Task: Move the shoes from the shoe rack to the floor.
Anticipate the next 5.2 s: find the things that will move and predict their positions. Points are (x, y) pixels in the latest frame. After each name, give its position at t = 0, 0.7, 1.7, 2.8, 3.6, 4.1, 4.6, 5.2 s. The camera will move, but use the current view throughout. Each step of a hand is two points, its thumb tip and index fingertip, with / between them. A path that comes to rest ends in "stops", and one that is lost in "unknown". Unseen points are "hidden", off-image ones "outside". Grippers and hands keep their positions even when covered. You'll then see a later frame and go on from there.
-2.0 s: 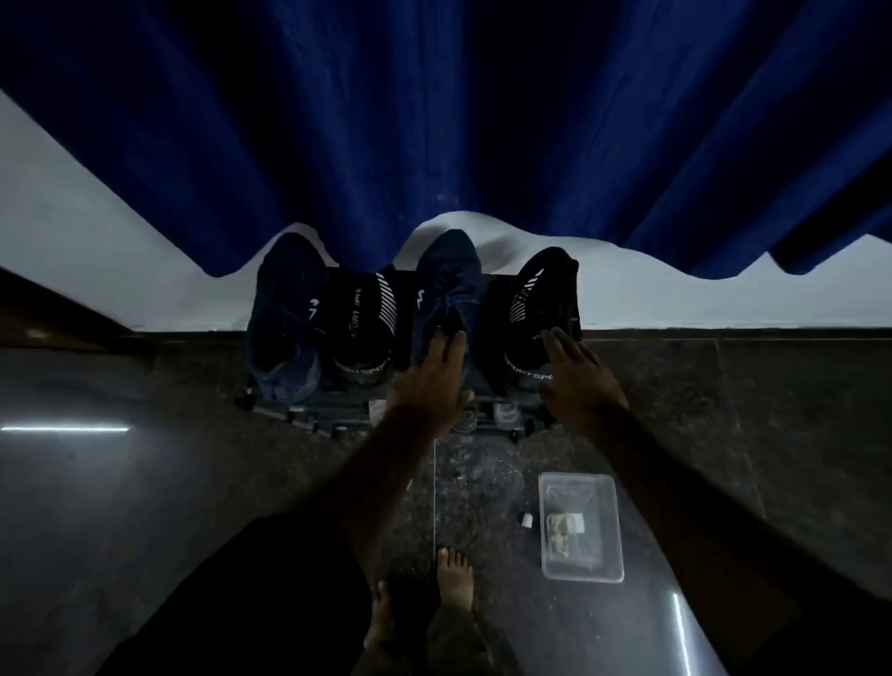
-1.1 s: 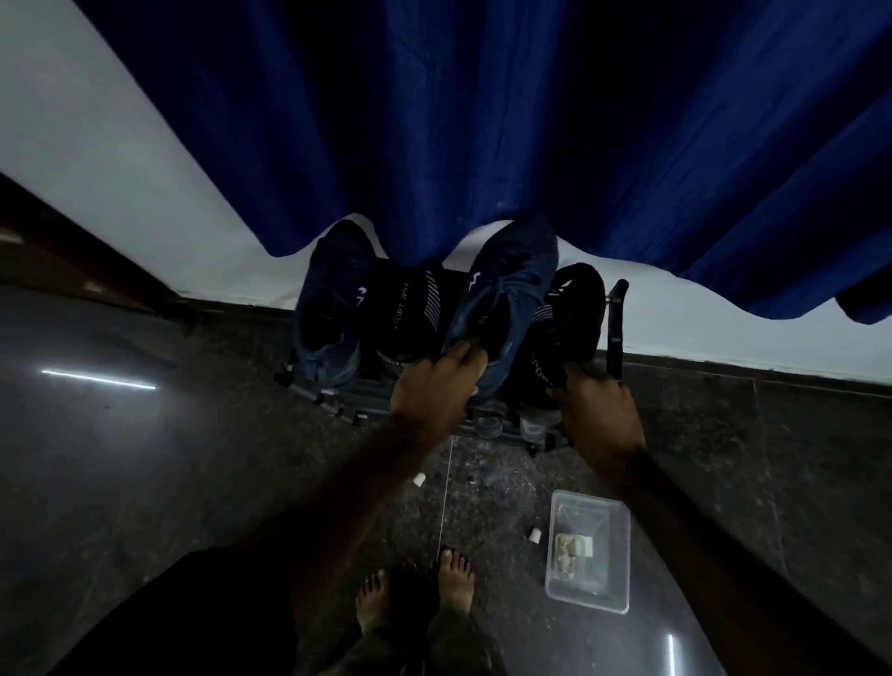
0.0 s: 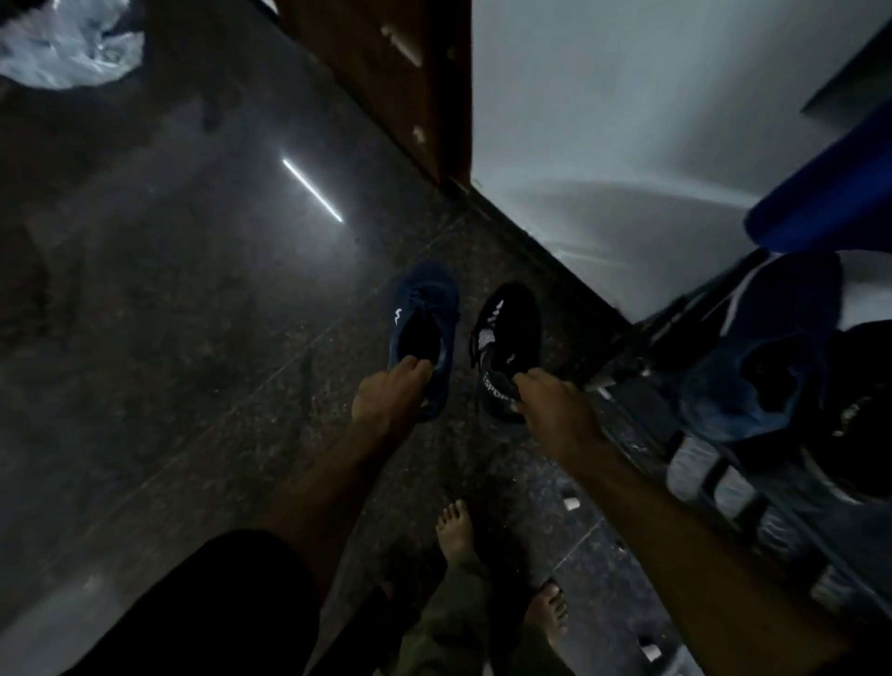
blue sneaker: (425, 334) (441, 320) (452, 347) stops
black sneaker with white stripes: (506, 346) (502, 329) (494, 366) stops
blue sneaker: (767, 348) (767, 348) (767, 348) (747, 345) (675, 360) (460, 334) (353, 410) (338, 402)
black sneaker with white stripes: (850, 411) (850, 411) (850, 411) (830, 417) (765, 423) (549, 356) (425, 405) (374, 370)
left hand: (425, 396)/(421, 374) (436, 349)/(438, 333) (509, 401)/(504, 353) (733, 442)/(725, 405) (661, 490)/(642, 463) (447, 452)/(435, 445) (345, 464)/(336, 459) (328, 441)/(308, 416)
right hand: (521, 396)/(518, 387) (507, 353)/(507, 349) (535, 387)/(538, 380) (808, 515)/(822, 490) (781, 530)/(793, 536) (567, 450)/(585, 453) (419, 439)/(425, 434) (381, 410)/(382, 409)

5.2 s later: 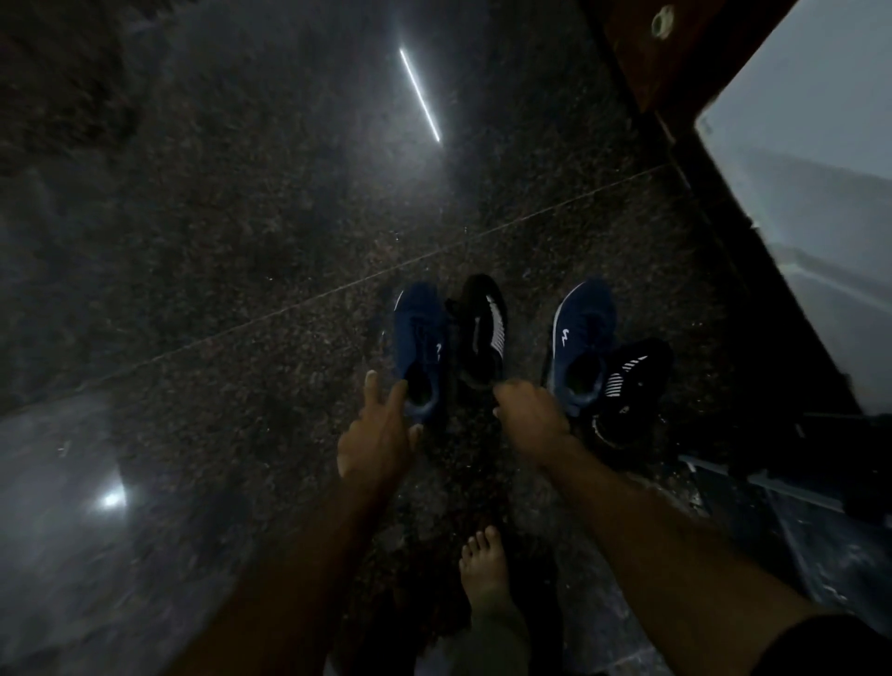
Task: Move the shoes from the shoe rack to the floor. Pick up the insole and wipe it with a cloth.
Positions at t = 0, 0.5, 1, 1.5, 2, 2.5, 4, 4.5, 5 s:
left hand: (421, 424)/(402, 374) (521, 441)/(511, 361) outside outside outside unknown
right hand: (504, 403)/(502, 400) (564, 428)/(568, 416) outside outside outside unknown

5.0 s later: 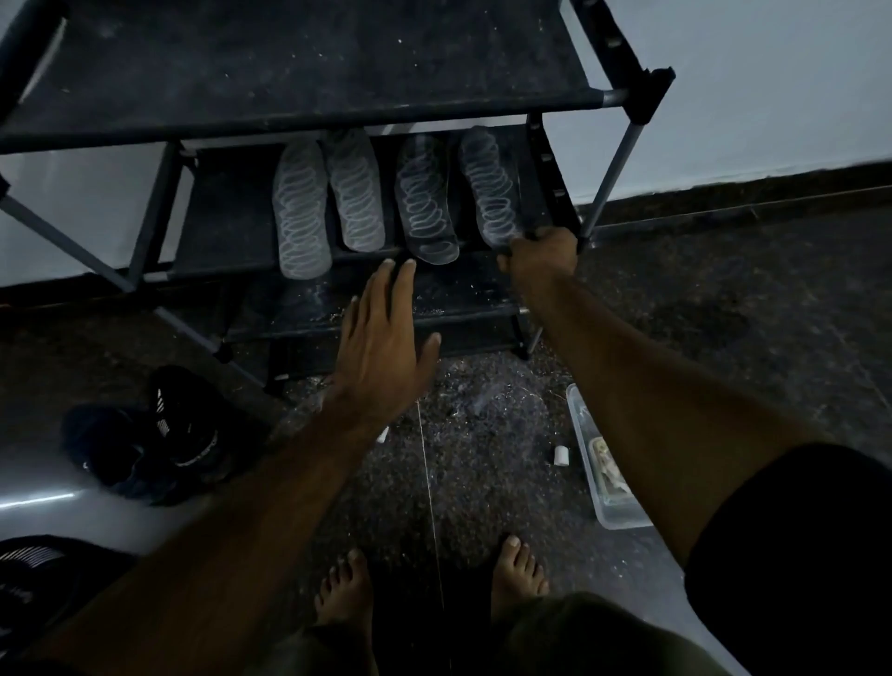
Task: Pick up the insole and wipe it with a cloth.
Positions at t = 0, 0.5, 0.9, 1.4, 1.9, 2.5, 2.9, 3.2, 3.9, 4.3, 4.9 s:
dark insole with white scribbles: (491, 190) (544, 224) (540, 296) (534, 321) (547, 378) (545, 391) (523, 389) (421, 405) (312, 413) (335, 425) (319, 462)
small pale cloth: (608, 470) (608, 470) (608, 470) (608, 470) (608, 470) (611, 463) (628, 433) (552, 363) (362, 323) (367, 326) (321, 344)
left hand: (437, 331)/(405, 261) (454, 260)/(495, 283) (476, 261)/(571, 280) (502, 284)/(570, 308) (533, 346)/(572, 374) (528, 360)/(573, 389) (496, 346)/(556, 373) (366, 347)/(463, 362) (216, 360)/(344, 361) (257, 363)/(367, 364) (202, 340)/(337, 339)
right hand: (514, 245)/(528, 238) (562, 324)/(557, 316) (579, 406)/(588, 404) (673, 406)/(670, 414) (630, 488)/(622, 470) (621, 492)/(615, 461) (619, 428)/(631, 433) (565, 366)/(560, 363) (359, 314)/(352, 306) (361, 317)/(355, 305) (321, 339)/(334, 328)

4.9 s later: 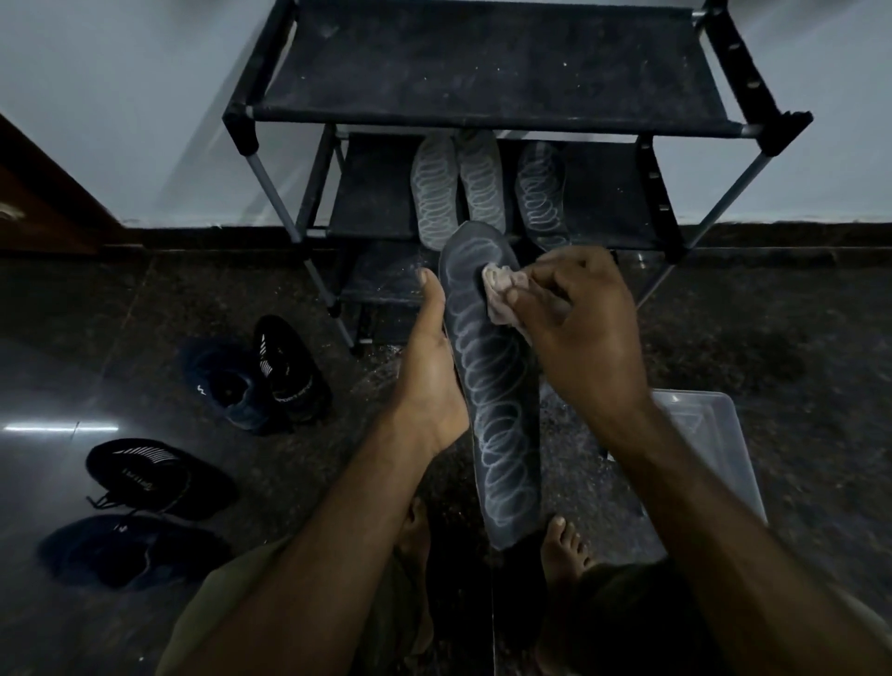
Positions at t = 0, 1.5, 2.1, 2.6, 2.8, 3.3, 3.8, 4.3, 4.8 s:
dark insole with white scribbles: (495, 379) (510, 399) (500, 392) (496, 388) (499, 389) (481, 382) (475, 373) (492, 380) (500, 389)
small pale cloth: (505, 293) (511, 266) (484, 288) (499, 287) (481, 295) (454, 322) (459, 329) (500, 290) (527, 271)
left hand: (428, 274)/(522, 289) (464, 285)/(533, 301) (452, 281)/(523, 295) (442, 279)/(520, 296) (442, 280)/(514, 297) (416, 272)/(500, 292) (407, 266)/(499, 282) (429, 273)/(510, 290) (449, 284)/(526, 300)
right hand: (514, 287)/(519, 281) (516, 263)/(509, 252) (487, 289)/(479, 272) (499, 284)/(494, 279) (480, 294)/(475, 292) (456, 319)/(446, 312) (460, 322)/(455, 318) (497, 286)/(497, 288) (527, 267)/(531, 279)

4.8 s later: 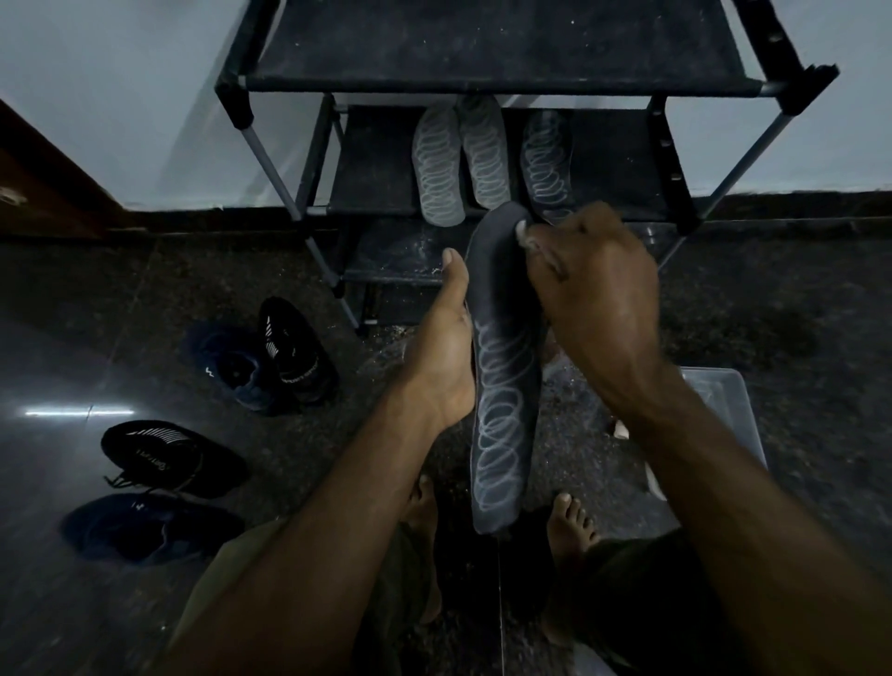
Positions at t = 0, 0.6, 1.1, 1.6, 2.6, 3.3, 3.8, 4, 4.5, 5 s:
dark insole with white scribbles: (505, 364) (510, 372) (487, 350) (496, 319) (480, 305) (491, 324) (481, 319) (498, 323) (506, 329) (503, 331)
small pale cloth: (531, 240) (506, 257) (516, 284) (535, 260) (503, 272) (475, 293) (465, 305) (515, 255) (533, 238) (503, 257)
left hand: (452, 257)/(531, 273) (468, 263)/(536, 281) (420, 245)/(507, 265) (440, 246)/(520, 259) (418, 240)/(510, 253) (437, 248)/(506, 261) (428, 242)/(501, 262) (447, 251)/(520, 263) (453, 256)/(526, 266) (456, 255)/(525, 267)
right hand: (532, 238)/(536, 251) (506, 260)/(494, 249) (509, 268)/(500, 276) (530, 240)/(521, 244) (500, 265)/(499, 272) (468, 283)/(459, 279) (468, 302)/(456, 294) (514, 252)/(515, 251) (529, 238)/(527, 236) (506, 258)/(499, 248)

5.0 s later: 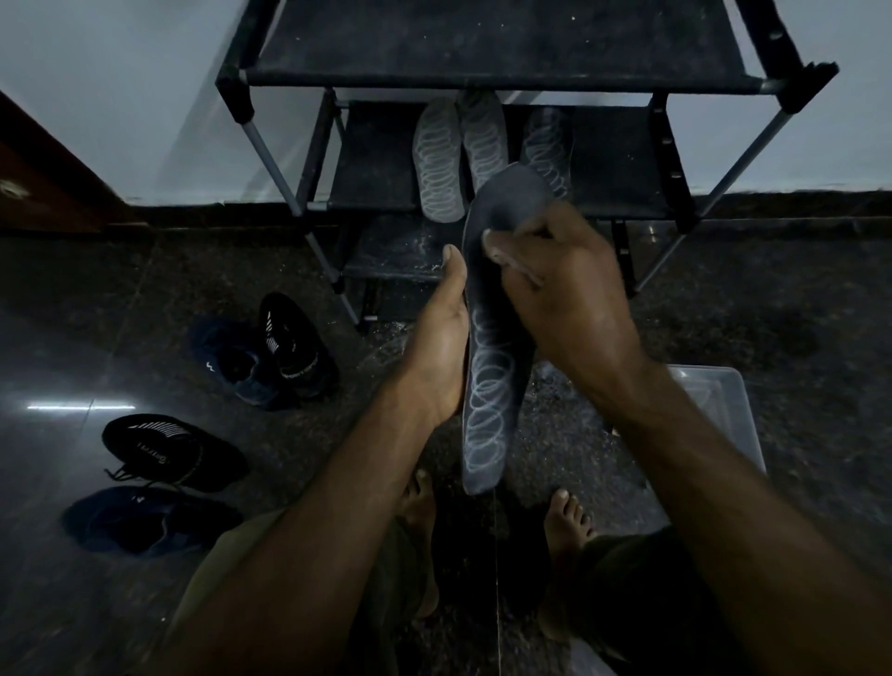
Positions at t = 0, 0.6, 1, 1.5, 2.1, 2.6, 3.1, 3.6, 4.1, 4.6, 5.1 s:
dark insole with white scribbles: (500, 326) (489, 319) (493, 315) (483, 280) (478, 269) (483, 271) (481, 270) (486, 279) (479, 276) (487, 280) (494, 283)
small pale cloth: (500, 252) (484, 269) (544, 251) (551, 244) (521, 251) (513, 259) (486, 280) (475, 289) (474, 299) (493, 277) (515, 256)
left hand: (453, 250)/(523, 263) (439, 246)/(512, 258) (434, 242)/(512, 259) (434, 238)/(504, 261) (422, 235)/(493, 265) (429, 241)/(509, 263) (429, 238)/(507, 254) (440, 243)/(512, 263) (432, 241)/(508, 260) (442, 244)/(515, 262) (449, 245)/(521, 261)
right hand: (504, 253)/(497, 243) (488, 267)/(479, 256) (540, 236)/(531, 219) (551, 224)/(544, 209) (523, 255)/(518, 248) (513, 260)/(508, 257) (484, 276)/(482, 275) (474, 288)/(465, 280) (474, 296)/(463, 286) (492, 276)/(480, 267) (513, 239)/(512, 238)

